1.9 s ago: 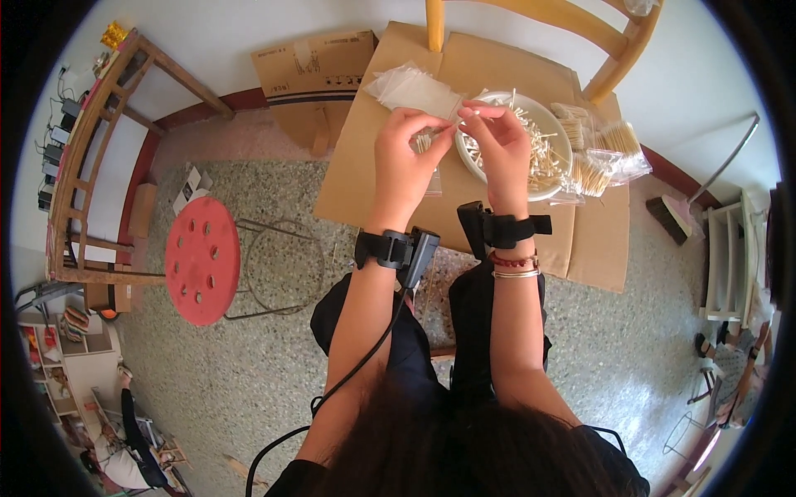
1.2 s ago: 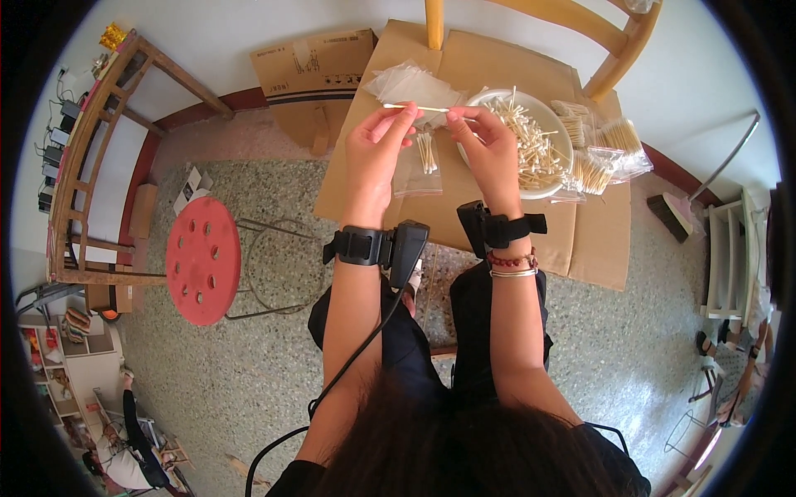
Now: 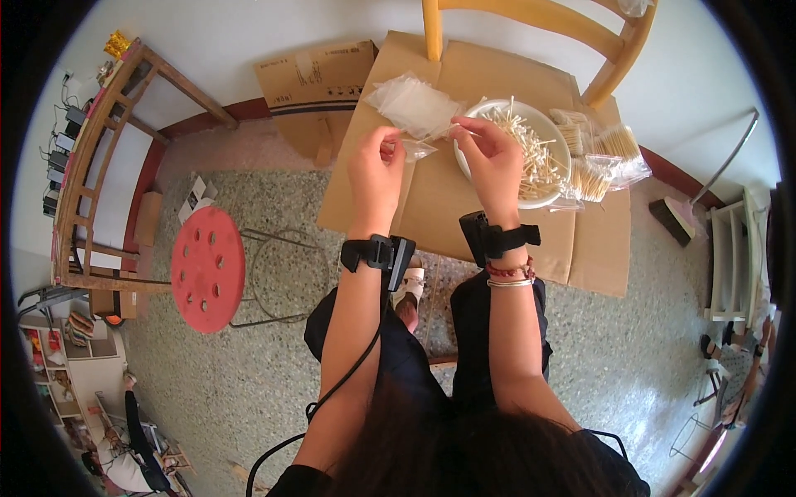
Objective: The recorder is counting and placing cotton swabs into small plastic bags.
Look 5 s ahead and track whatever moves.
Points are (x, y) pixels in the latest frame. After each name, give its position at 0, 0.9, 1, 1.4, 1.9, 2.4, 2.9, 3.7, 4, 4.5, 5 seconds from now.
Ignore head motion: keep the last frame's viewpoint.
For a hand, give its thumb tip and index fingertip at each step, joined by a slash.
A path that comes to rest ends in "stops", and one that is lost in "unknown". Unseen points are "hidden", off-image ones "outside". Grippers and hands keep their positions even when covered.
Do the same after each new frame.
small clear plastic bag with a few cotton swabs: (412, 149) (413, 153) (411, 152) (406, 178) (404, 184) (415, 199) (415, 199) (415, 199) (404, 185) (404, 155) (409, 148)
wooden cotton swab: (435, 132) (413, 140) hidden hidden hidden hidden hidden hidden hidden hidden hidden
wooden cotton swab: hidden hidden hidden hidden hidden (437, 124) (434, 137) (407, 128) (425, 117) (428, 136) (418, 138)
left hand: (399, 144)/(397, 134) (401, 141)/(395, 131) (398, 139)/(393, 129) (421, 209)/(412, 195) (416, 217)/(402, 202) (431, 134)/(432, 126) (444, 153)/(436, 150) (405, 130)/(406, 128) (396, 217)/(391, 201) (387, 158)/(387, 152) (394, 140)/(393, 126)
right hand: (460, 133)/(458, 122) (435, 153)/(429, 136) (445, 147)/(441, 129) (476, 156)/(472, 137) (481, 141)/(480, 132) (471, 128)/(473, 112) (447, 137)/(451, 121) (437, 142)/(436, 138) (451, 135)/(451, 135) (453, 134)/(453, 128) (444, 138)/(443, 129)

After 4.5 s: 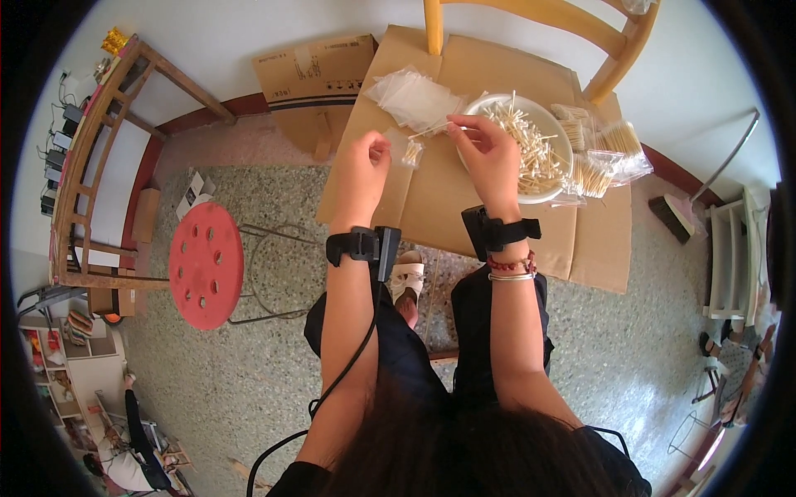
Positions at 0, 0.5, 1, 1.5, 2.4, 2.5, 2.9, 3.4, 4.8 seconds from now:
small clear plastic bag with a few cotton swabs: (404, 149) (411, 141) (411, 141) (410, 172) (418, 181) (418, 181) (418, 181) (418, 181) (408, 145)
wooden cotton swab: hidden hidden hidden hidden (442, 125) (441, 126) (432, 130) (413, 119) (426, 131)
left hand: (387, 152)/(387, 146) (394, 133)/(393, 119) (398, 131)/(396, 119) (420, 204)/(406, 189) (434, 129)/(435, 121) (433, 132)/(432, 123) (439, 140)/(434, 136) (412, 118)/(416, 111) (391, 134)/(387, 124)
right hand: (454, 128)/(455, 122) (445, 132)/(444, 123) (439, 145)/(438, 125) (485, 158)/(473, 139) (472, 128)/(475, 111) (469, 127)/(474, 109) (443, 132)/(452, 109) (444, 131)/(443, 130) (449, 126)/(450, 120)

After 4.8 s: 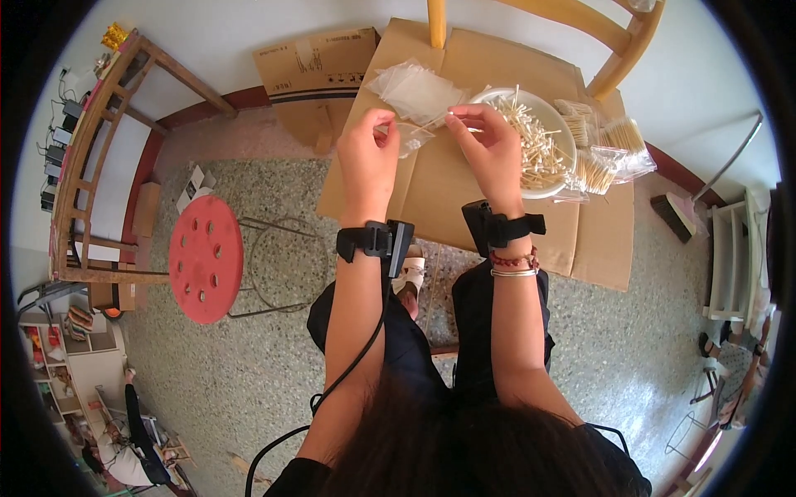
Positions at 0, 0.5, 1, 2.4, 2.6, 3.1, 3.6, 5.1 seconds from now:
small clear plastic bag with a few cotton swabs: (410, 138) (416, 138) (413, 132) (433, 180) (433, 180) (433, 180) (433, 180) (419, 150)
wooden cotton swab: (429, 124) (413, 123) hidden hidden hidden hidden hidden hidden
wooden cotton swab: hidden hidden hidden (453, 113) (458, 115) (480, 107) (460, 116) (431, 111)
left hand: (394, 126)/(390, 116) (405, 128)/(400, 115) (399, 120)/(398, 111) (442, 117)/(442, 114) (459, 115)/(458, 105) (474, 117)/(466, 98) (460, 127)/(457, 124) (398, 167)/(399, 162)
right hand: (452, 119)/(453, 114) (430, 132)/(435, 121) (469, 134)/(469, 115) (480, 114)/(484, 97) (488, 112)/(492, 98) (512, 111)/(519, 99) (467, 119)/(473, 101) (459, 120)/(459, 116)

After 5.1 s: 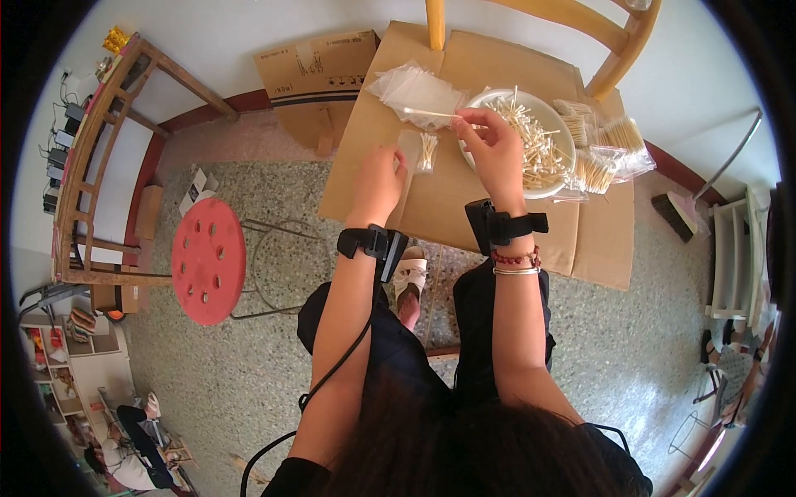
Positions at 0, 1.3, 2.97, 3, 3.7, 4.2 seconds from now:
small clear plastic bag with a few cotton swabs: (419, 152) (426, 139) (428, 174) (428, 174) (428, 174) (421, 168)
wooden cotton swab: hidden hidden (444, 117) (441, 118) (423, 114) (438, 108)
left hand: (399, 168)/(400, 164) (411, 128)/(403, 111) (438, 122)/(429, 112) (439, 124)/(429, 113) (425, 118)/(428, 110) (407, 197)/(404, 180)
right hand: (458, 122)/(458, 117) (480, 136)/(473, 126) (464, 119)/(457, 106) (459, 121)/(453, 107) (455, 117)/(449, 109) (475, 111)/(467, 107)

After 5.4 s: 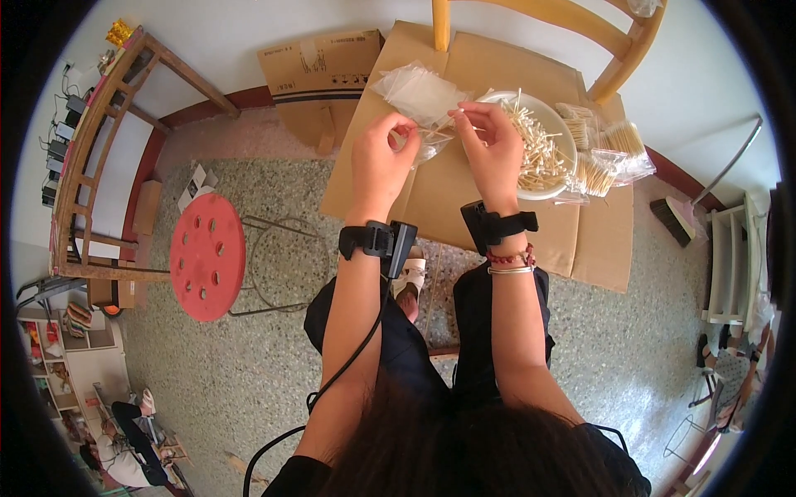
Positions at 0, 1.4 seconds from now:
small clear plastic bag with a few cotton swabs: (427, 143) (428, 115)
left hand: (414, 134)/(412, 127) (411, 114)/(416, 115)
right hand: (461, 115)/(461, 108) (473, 115)/(486, 87)

